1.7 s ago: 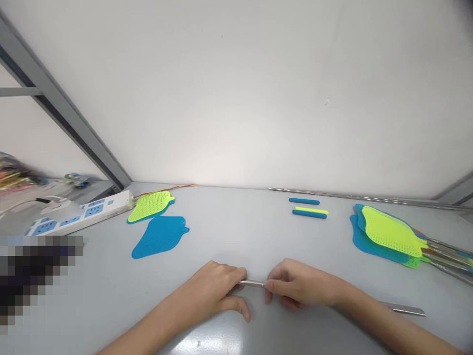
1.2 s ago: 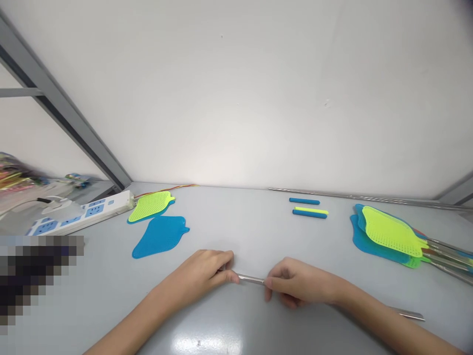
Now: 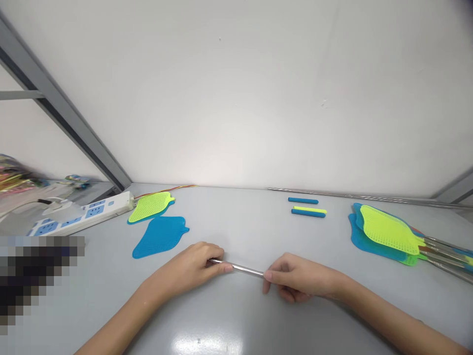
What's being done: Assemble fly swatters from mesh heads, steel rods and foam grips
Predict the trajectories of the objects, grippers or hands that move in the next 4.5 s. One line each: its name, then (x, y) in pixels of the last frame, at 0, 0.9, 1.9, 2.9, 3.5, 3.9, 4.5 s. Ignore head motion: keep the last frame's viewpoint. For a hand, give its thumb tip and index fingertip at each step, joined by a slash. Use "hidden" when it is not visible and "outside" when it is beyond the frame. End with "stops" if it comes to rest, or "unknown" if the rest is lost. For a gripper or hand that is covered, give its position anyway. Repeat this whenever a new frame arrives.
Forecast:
steel rod: (253, 271) (253, 271) (258, 277) (259, 280) (259, 283) stops
left hand: (232, 265)/(212, 274) (233, 265)/(214, 276) (241, 274)/(223, 286) (244, 278)/(226, 290) (245, 280)/(229, 294) (246, 283)/(230, 295) (246, 284)/(229, 297)
right hand: (267, 275)/(268, 297) (266, 275)/(268, 296) (269, 279)/(274, 299) (269, 284)/(274, 303) (268, 285)/(273, 303) (269, 286)/(274, 304) (269, 289)/(274, 307)

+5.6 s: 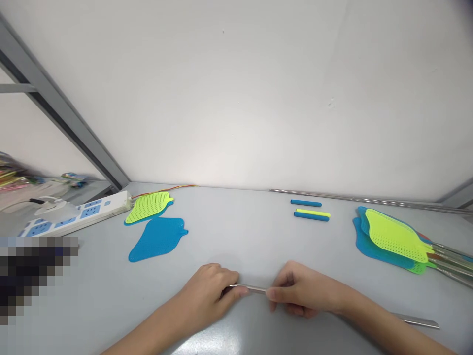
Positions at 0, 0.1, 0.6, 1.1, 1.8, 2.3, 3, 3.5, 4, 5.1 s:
steel rod: (259, 289) (259, 289) (259, 289) (259, 289) (260, 292) (259, 298) (255, 296) (253, 285) (251, 280) (252, 281)
left hand: (247, 287)/(228, 302) (247, 287)/(229, 302) (247, 287)/(229, 300) (247, 286)/(227, 300) (251, 293)/(235, 304) (255, 300)/(240, 313) (254, 296)/(236, 311) (242, 284)/(228, 295) (230, 271)/(223, 283) (234, 274)/(222, 288)
right hand: (270, 295)/(275, 314) (271, 294)/(275, 315) (271, 293)/(275, 314) (270, 293)/(274, 315) (270, 296)/(273, 315) (267, 304)/(272, 324) (263, 300)/(268, 322) (264, 289)/(267, 314) (266, 285)/(269, 309) (268, 286)/(272, 313)

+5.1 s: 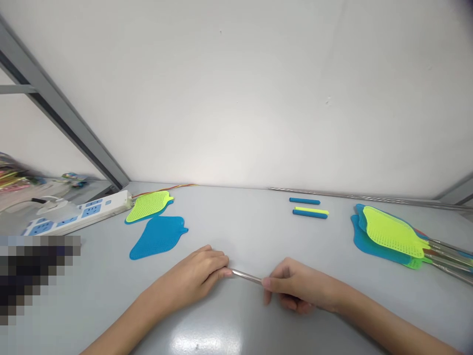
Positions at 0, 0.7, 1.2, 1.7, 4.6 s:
steel rod: (251, 277) (256, 283) (258, 291) (258, 290) (320, 295)
left hand: (233, 270)/(222, 284) (231, 276)/(226, 290) (244, 290)/(238, 305) (247, 288)/(241, 303) (240, 270)/(233, 287)
right hand: (267, 282)/(271, 307) (269, 287)/(277, 310) (268, 295)/(273, 316) (266, 295)/(274, 317) unknown

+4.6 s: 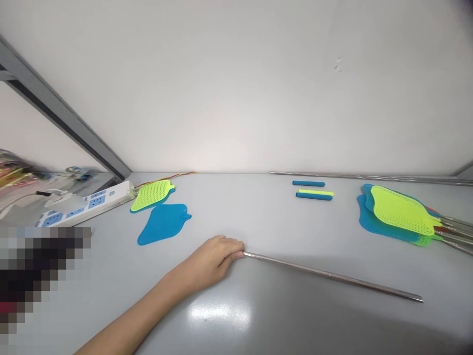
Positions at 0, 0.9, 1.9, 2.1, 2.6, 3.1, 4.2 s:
steel rod: (321, 273) (288, 263) (256, 239) (257, 241) (258, 246) (257, 249) (252, 251)
left hand: (242, 252)/(236, 267) (238, 250)/(234, 266) (229, 239)/(224, 253) (231, 243)/(227, 257) (232, 247)/(227, 261) (231, 249)/(226, 262) (237, 250)/(228, 264)

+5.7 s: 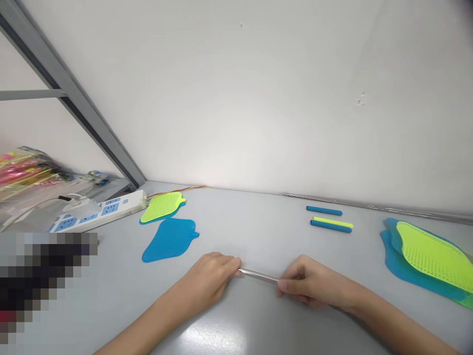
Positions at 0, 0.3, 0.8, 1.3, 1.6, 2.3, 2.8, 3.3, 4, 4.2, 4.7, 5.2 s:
steel rod: (266, 277) (268, 285) (266, 278) (265, 270) (270, 262) (260, 248) (263, 251) (271, 261) (277, 266) (278, 267) (279, 269) (281, 272)
left hand: (233, 270)/(234, 281) (239, 280)/(239, 292) (250, 279)/(242, 288) (235, 258)/(228, 272) (220, 236)/(215, 249) (204, 223)/(200, 234) (209, 233)/(200, 246) (218, 243)/(210, 256) (228, 252)/(221, 266) (228, 253)/(221, 267) (233, 256)/(224, 272) (236, 261)/(228, 278)
right hand: (280, 286)/(284, 302) (282, 292)/(286, 308) (279, 287)/(282, 302) (281, 278)/(282, 296) (286, 267)/(285, 285) (297, 265)/(282, 270) (298, 261)/(288, 275) (308, 272)/(299, 285) (312, 277)/(300, 288) (312, 277)/(300, 288) (314, 280)/(301, 291) (311, 282)/(297, 293)

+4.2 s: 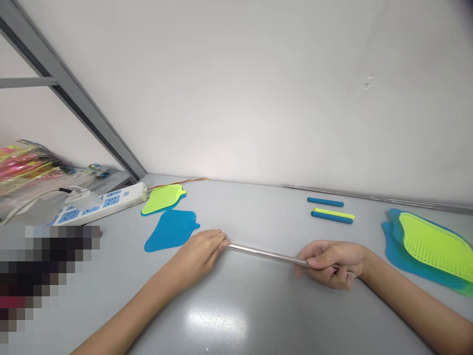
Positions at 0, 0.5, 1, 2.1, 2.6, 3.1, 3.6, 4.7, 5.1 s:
steel rod: (276, 256) (278, 259) (280, 262) (276, 254) (273, 255) (271, 248) (272, 248) (272, 256) (271, 257)
left hand: (227, 243)/(220, 257) (231, 247)/(223, 262) (235, 251)/(227, 268) (232, 243)/(222, 259) (230, 245)/(224, 256) (228, 244)/(219, 258) (231, 246)/(221, 260) (237, 255)/(225, 270) (237, 256)/(225, 270)
right hand: (310, 266)/(298, 276) (312, 269)/(299, 279) (309, 271)/(295, 281) (300, 260)/(288, 271) (299, 261)/(286, 272) (300, 250)/(287, 254) (301, 250)/(288, 252) (299, 258)/(291, 267) (295, 260)/(294, 270)

